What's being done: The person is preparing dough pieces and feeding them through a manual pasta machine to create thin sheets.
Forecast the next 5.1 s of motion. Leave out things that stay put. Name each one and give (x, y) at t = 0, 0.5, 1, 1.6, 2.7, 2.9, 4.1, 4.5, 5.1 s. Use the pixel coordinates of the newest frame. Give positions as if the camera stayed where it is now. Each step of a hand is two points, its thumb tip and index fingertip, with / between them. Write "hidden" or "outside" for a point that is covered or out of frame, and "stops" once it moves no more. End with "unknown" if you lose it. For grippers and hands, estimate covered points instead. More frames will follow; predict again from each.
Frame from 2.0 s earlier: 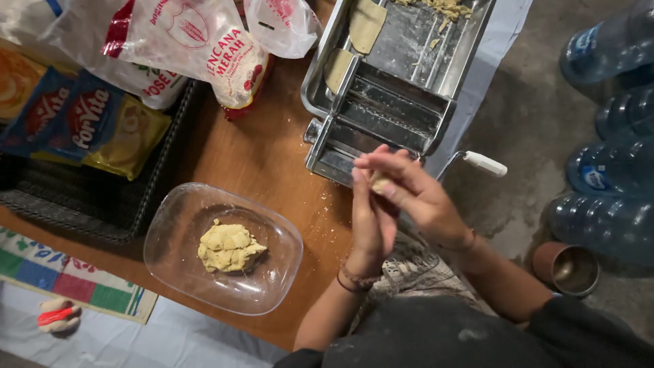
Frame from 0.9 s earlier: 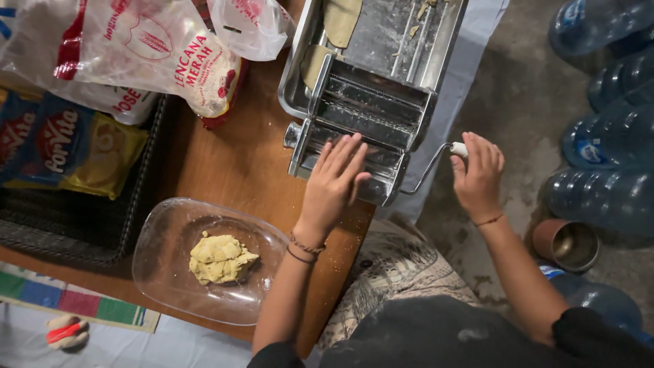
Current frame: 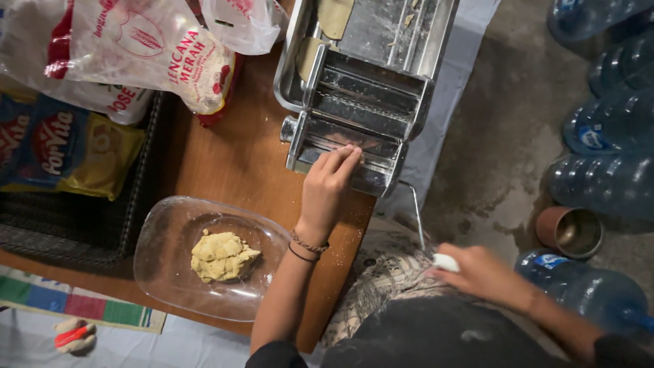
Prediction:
metal crank with white handle: (439, 260) (487, 151) (439, 150) (421, 250) (439, 156) (421, 194) (495, 150) (453, 148) (411, 216)
left hand: (358, 161)/(360, 149) (365, 172)/(357, 153) (373, 200)/(357, 150) (374, 201)/(361, 157) (375, 196)/(355, 158) (379, 196)/(361, 161) (319, 186)/(352, 162) (316, 183)/(347, 166) (361, 198)/(352, 180)
right hand: (429, 279)/(440, 272) (488, 135)/(498, 150) (439, 153)/(444, 147) (413, 258)/(422, 254) (441, 161)/(442, 155) (420, 202)/(421, 187) (484, 149)/(504, 155) (456, 154)/(462, 151) (420, 245)/(421, 216)

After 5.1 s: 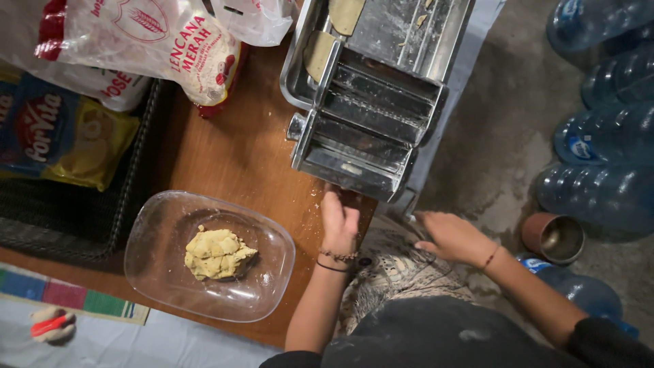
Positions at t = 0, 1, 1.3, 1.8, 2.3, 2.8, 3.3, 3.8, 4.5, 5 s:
small piece of yellow dough: hidden (330, 233) (325, 244) (344, 245) (374, 167) (368, 155) (369, 165) stops
metal crank with white handle: (411, 218) (417, 228) (417, 228) (417, 228) (417, 228) (424, 220) (428, 215) (422, 254) (477, 142) (414, 223)
left hand: (361, 196)/(352, 177) (319, 267)/(322, 244) (308, 256)/(316, 241) (345, 264)/(341, 233) (352, 182)/(368, 156) (346, 156)/(368, 142) (367, 172)/(373, 158) (367, 171)/(373, 158) (361, 171)/(372, 164) (368, 169)/(370, 163)
right hand: (416, 246)/(418, 217) (337, 214)/(319, 203) (333, 267)/(311, 257) (349, 240)/(330, 204) (384, 175)/(384, 160) (377, 164)/(375, 139) (411, 202)/(425, 181) (415, 269)/(411, 248) (458, 137)/(474, 140) (407, 234)/(411, 226)

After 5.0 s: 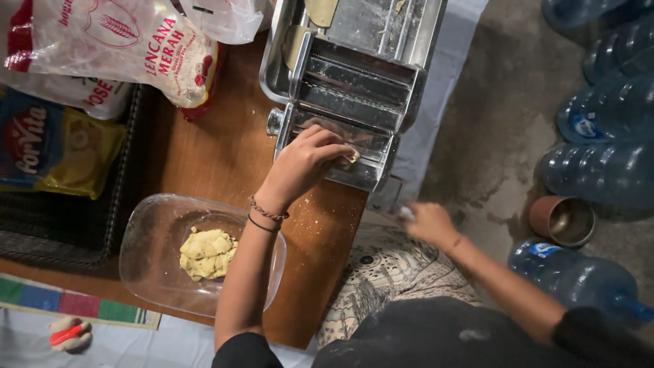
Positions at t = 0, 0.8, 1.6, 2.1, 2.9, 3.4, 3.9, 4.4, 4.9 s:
small piece of yellow dough: (350, 155) (346, 158) (343, 154) (332, 166) (318, 183) (335, 218) (325, 233) (316, 218) (315, 219)
metal crank with white handle: (406, 213) (474, 132) (408, 188) (418, 253) (456, 127) stops
left hand: (348, 160)/(350, 154) (335, 160)/(341, 153) (309, 167)/(328, 151) (316, 168)/(327, 149) (328, 198)/(323, 189) (333, 232)/(325, 215) (298, 260)/(309, 242) (298, 238)/(310, 224) (312, 225)/(301, 207)
right hand: (402, 224)/(405, 216) (459, 130)/(479, 137) (402, 200)/(405, 185) (412, 270)/(420, 263) (446, 135)/(462, 94) (350, 192)/(338, 235) (341, 216)/(319, 200) (328, 252)/(308, 223) (342, 216)/(345, 178)

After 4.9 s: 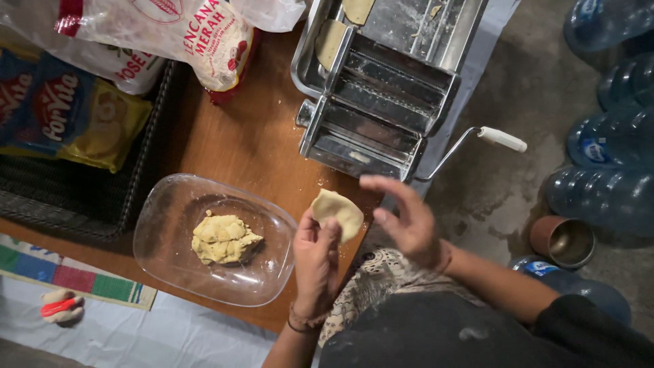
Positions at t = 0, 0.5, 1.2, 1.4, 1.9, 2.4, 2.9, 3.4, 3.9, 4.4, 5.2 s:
small piece of yellow dough: (336, 214) (358, 192) (373, 181) (383, 155) (376, 140) (369, 149) (364, 149) (367, 149) (368, 150) (368, 146) (358, 149)
metal crank with white handle: (496, 137) (496, 137) (496, 137) (496, 137) (496, 137) (479, 138) (423, 241) (511, 201) (467, 143) (422, 233) (514, 166)
left hand: (333, 220)/(322, 201) (358, 214)/(339, 183) (375, 195)/(370, 175) (385, 173)/(380, 144) (367, 147)/(380, 134) (364, 154)/(378, 141) (352, 150)/(371, 141) (357, 151)/(364, 141) (360, 151)/(368, 147) (358, 145)/(364, 143) (323, 190)/(316, 183)
right hand: (369, 213)/(375, 175) (370, 209)/(360, 183) (384, 189)/(385, 155) (392, 162)/(394, 130) (450, 125)/(451, 113) (461, 154)/(486, 127) (417, 260)/(422, 246) (499, 204)/(507, 202) (465, 149)/(470, 143) (412, 245)/(418, 240) (501, 159)/(519, 168)

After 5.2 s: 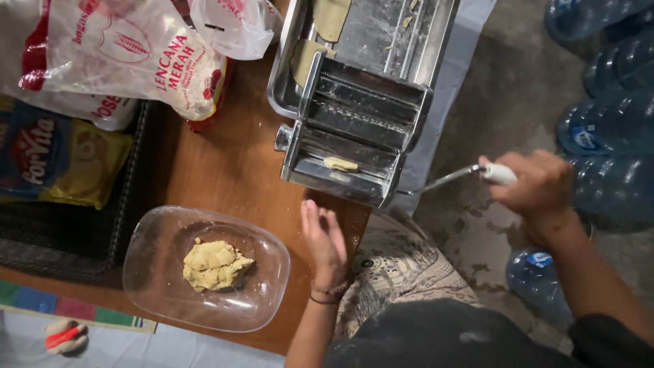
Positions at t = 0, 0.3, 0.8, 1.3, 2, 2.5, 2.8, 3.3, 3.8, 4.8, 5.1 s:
small piece of yellow dough: (340, 164) (340, 164) (340, 159) (336, 160) (325, 188) (319, 206) (324, 236) (315, 247) (308, 238) (361, 159) (356, 162)
metal crank with white handle: (493, 173) (465, 144) (418, 192) (430, 271) (449, 150) (427, 187) (428, 193) stops
left hand: (309, 207)/(303, 199) (291, 182)/(321, 168) (304, 182)/(324, 154) (306, 177)/(329, 154) (318, 181)/(325, 164) (315, 212)/(310, 200) (315, 246)/(310, 224) (279, 280)/(291, 252) (296, 264)/(292, 228) (341, 160)/(354, 148) (335, 162)/(351, 150)
right hand: (481, 164)/(500, 172) (463, 132)/(471, 145) (418, 201)/(422, 188) (418, 280)/(440, 279) (444, 161)/(451, 149) (414, 212)/(413, 194) (349, 220)/(321, 237) (337, 227)/(324, 217) (317, 280)/(306, 245) (365, 171)/(375, 142) (361, 174)/(366, 147)

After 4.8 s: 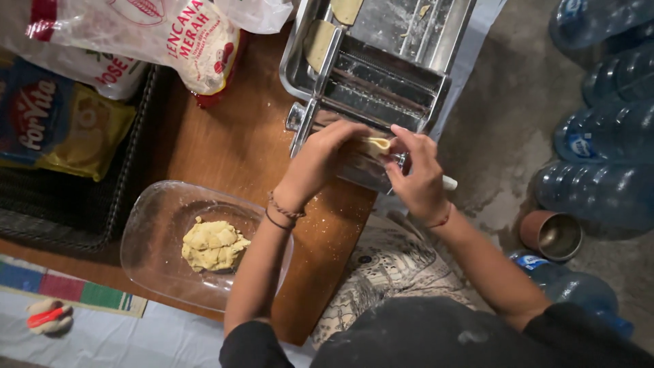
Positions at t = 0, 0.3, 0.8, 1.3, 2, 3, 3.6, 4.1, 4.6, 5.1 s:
small piece of yellow dough: (376, 144) (371, 147) (376, 150) (370, 154) (366, 159) (357, 157) (359, 159) (360, 160) (360, 161) hidden
metal crank with white handle: (448, 183) (448, 183) (424, 179) (413, 239) (478, 136) (468, 258) (486, 141) (431, 170) (413, 228) (483, 247)
left hand: (359, 143)/(373, 131) (351, 146)/(370, 133) (367, 155)/(376, 141) (365, 155)/(374, 145) (357, 156)/(368, 152) (313, 189)/(314, 177) (324, 168)/(354, 150) (328, 168)/(343, 150) stops
right hand: (380, 156)/(393, 127) (376, 159)/(384, 131) (414, 186)/(436, 159) (408, 252)/(413, 243) (469, 126)/(480, 137) (455, 271)/(464, 264) (471, 133)/(488, 144) (426, 176)/(434, 166) (409, 239)/(409, 222) (474, 259)/(476, 248)

